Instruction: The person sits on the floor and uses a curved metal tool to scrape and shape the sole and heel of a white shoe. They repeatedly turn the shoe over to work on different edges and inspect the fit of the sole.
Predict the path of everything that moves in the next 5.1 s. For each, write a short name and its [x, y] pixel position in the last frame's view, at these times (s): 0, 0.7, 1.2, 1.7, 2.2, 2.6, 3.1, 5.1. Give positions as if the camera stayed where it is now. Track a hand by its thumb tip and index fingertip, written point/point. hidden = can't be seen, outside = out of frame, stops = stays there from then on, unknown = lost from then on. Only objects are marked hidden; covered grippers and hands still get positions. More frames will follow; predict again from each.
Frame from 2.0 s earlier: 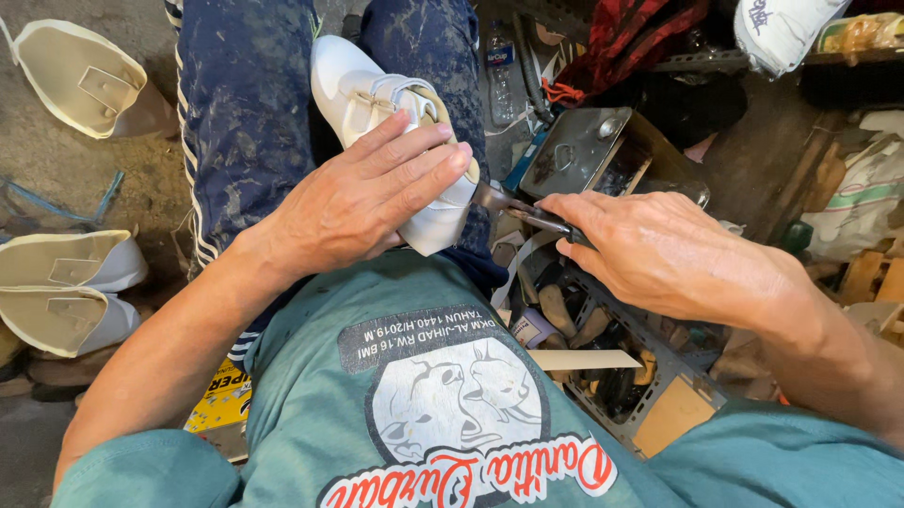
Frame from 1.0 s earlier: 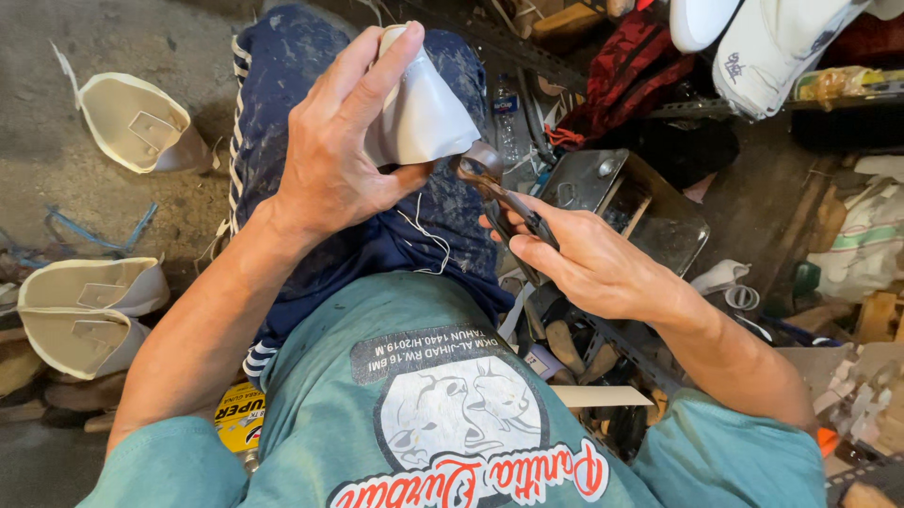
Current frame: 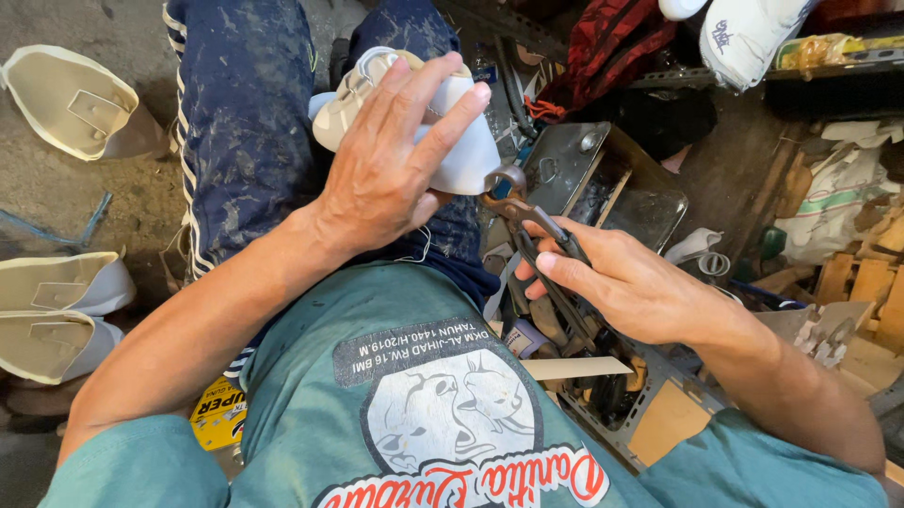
white shoe with velcro straps: [431, 127] [446, 14] [350, 36] [375, 157] [358, 118] [371, 131] [408, 176] [464, 13]
metal lasting pincers: [530, 219] [518, 114] [477, 173] [453, 44] [473, 190] [447, 221] [491, 264] [503, 66]
left hand: [421, 187]/[479, 98] [449, 74]/outside [382, 14]/outside [369, 87]/[359, 42] [398, 176]/[312, 23] [402, 187]/[325, 39] [424, 217]/[403, 130] [470, 26]/outside
right hand: [544, 265]/[523, 253] [508, 162]/[489, 143] [475, 215]/[455, 179] [417, 94]/[433, 52] [473, 232]/[450, 205] [460, 272]/[426, 230] [516, 306]/[492, 315] [496, 125]/[493, 123]

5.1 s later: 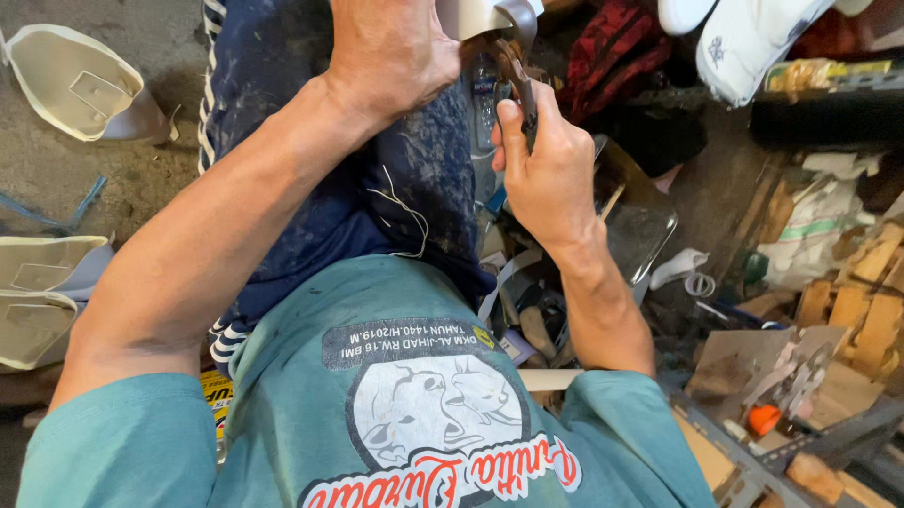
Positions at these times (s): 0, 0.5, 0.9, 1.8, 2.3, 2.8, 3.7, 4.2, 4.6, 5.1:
white shoe with velcro straps: [480, 17] [404, 23] [389, 106] [407, 105] [410, 91] [438, 74] [425, 85] [441, 63] [425, 88] [428, 99]
metal lasting pincers: [514, 68] [476, 197] [458, 221] [465, 231] stops
left hand: [485, 30]/outside [427, 72]/outside [402, 143]/[379, 42] [412, 156]/[397, 70] [403, 146]/[387, 63] [424, 116]/[408, 48] [381, 94]/[386, 58] [407, 73]/[402, 36] [425, 127]/[401, 40] [417, 114]/[442, 69]
right hand: [507, 118]/[504, 119] [477, 228]/[459, 213] [464, 250]/[455, 236] outside outside outside outside outside outside [482, 126]/[486, 121]

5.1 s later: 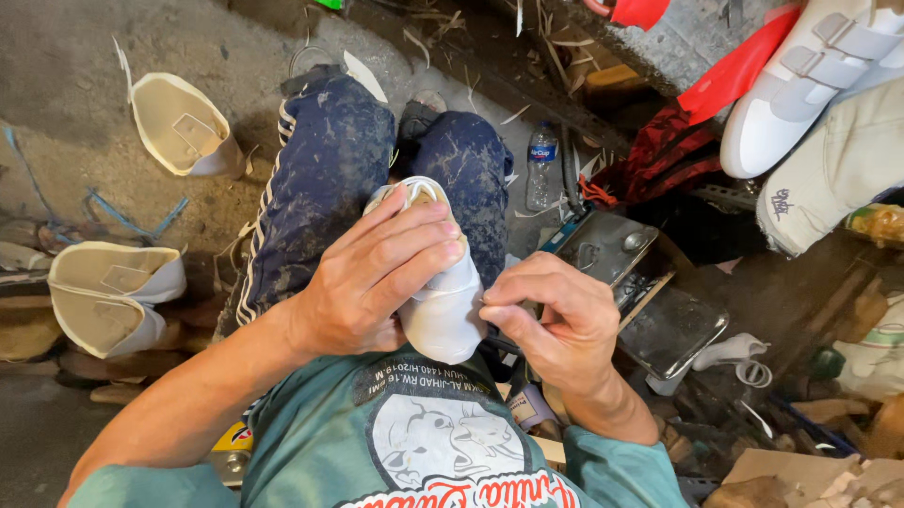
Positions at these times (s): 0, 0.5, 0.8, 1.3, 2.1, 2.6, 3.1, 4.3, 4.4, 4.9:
white shoe with velcro straps: [438, 282] [426, 286] [426, 285] [420, 284] [417, 277] [399, 241] [391, 225] [405, 232] [402, 231] [406, 239]
cobbler's hammer with wooden handle: hidden hidden hidden hidden hidden hidden hidden [546, 237] [583, 267] [540, 266]
small shoe tack: [479, 302] [469, 314] [470, 316] [463, 314] [460, 284] [414, 219] [399, 195] hidden hidden hidden
left hand: [426, 292]/[456, 258] [427, 309]/[465, 274] [433, 315]/[467, 279] [430, 317]/[464, 279] [422, 289]/[453, 253] [423, 276]/[404, 184] [412, 264]/[385, 159] [427, 258]/[402, 162] [422, 258]/[402, 166] [412, 274]/[410, 168]
right hand: [488, 311]/[494, 303] [468, 325]/[483, 316] [468, 326]/[484, 319] [463, 320]/[475, 322] [464, 294]/[481, 294] [543, 50]/[547, 58] outside [503, 269]/[512, 235] [536, 299]/[553, 248] [500, 293]/[494, 320]

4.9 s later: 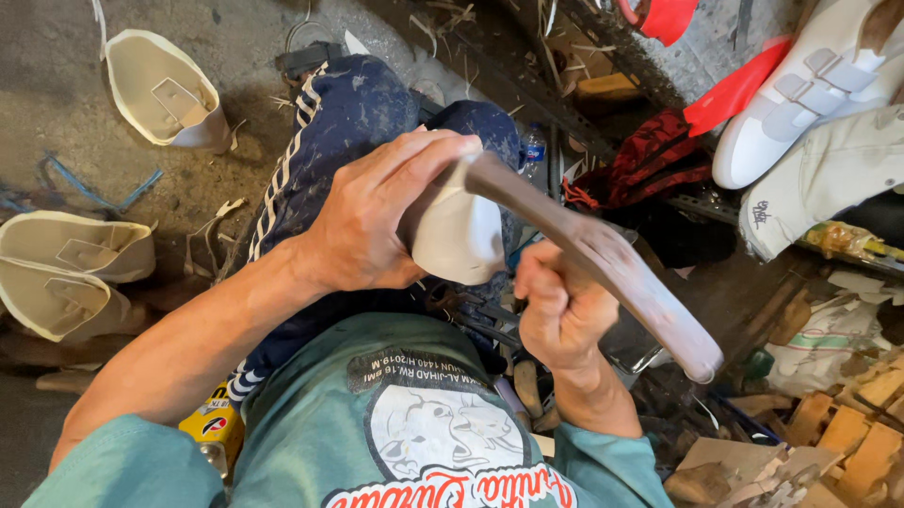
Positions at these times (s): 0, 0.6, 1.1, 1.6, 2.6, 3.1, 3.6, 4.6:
white shoe with velcro straps: [459, 223] [446, 256] [392, 196] [395, 204] [396, 207] [387, 196] [423, 195] [447, 226]
cobbler's hammer with wooden handle: [586, 254] outside [627, 21] hidden hidden hidden hidden hidden
left hand: [464, 257]/[467, 154] [462, 315]/[426, 167] [337, 165]/[389, 136] [335, 180]/[421, 154] [350, 175]/[430, 161] [367, 241]/[414, 197] [410, 236]/[437, 209] [368, 343]/[393, 179]
right hand: [551, 278]/[528, 306] [618, 19]/[626, 12] [503, 179]/[527, 143] [499, 194]/[526, 166] [506, 191]/[533, 162] [505, 184]/[532, 156] [506, 182]/[534, 153] [513, 181]/[540, 155]

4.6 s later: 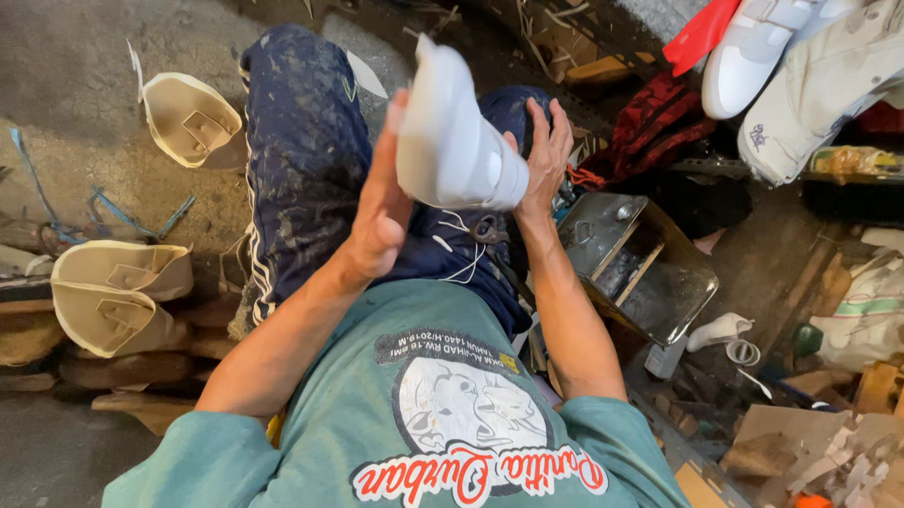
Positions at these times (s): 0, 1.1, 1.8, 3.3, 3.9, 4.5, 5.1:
white shoe with velcro straps: [452, 134] [408, 140] [425, 164] [418, 142] [414, 136] stops
left hand: [393, 238]/[401, 110] [350, 112]/[437, 110] [373, 131]/[462, 135] [363, 110]/[448, 110] [361, 106]/[446, 110] [374, 108]/[437, 106] [372, 108]/[438, 109]

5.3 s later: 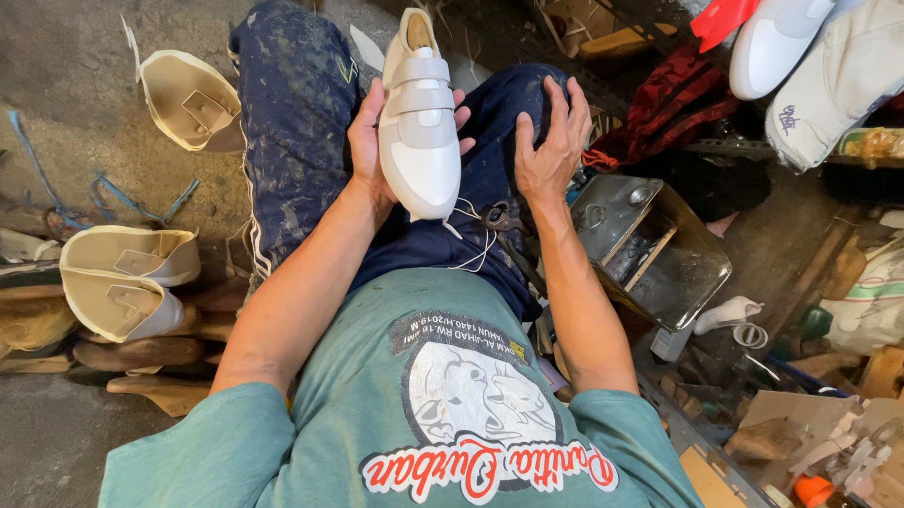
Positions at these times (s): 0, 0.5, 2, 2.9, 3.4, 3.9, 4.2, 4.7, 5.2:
white shoe with velcro straps: [420, 116] [431, 119] [464, 162] [461, 178] [462, 175] [457, 158] [450, 188] [440, 193] [418, 166]
cobbler's hammer with wooden handle: hidden hidden [632, 57] [610, 43] outside hidden hidden hidden hidden
left hand: [378, 90]/[447, 90] [394, 92]/[461, 100] [455, 174]/[474, 169] [453, 176]/[471, 168] [449, 171]/[469, 164] [435, 195]/[461, 156] [434, 239]/[454, 180] [404, 317]/[409, 187] [375, 137]/[442, 122]
right hand: [528, 123]/[551, 88] [530, 122]/[553, 89] [591, 67]/[592, 119] [565, 70]/[532, 80] outside outside [484, 110]/[498, 79] [491, 100]/[493, 84] [498, 98]/[500, 87]

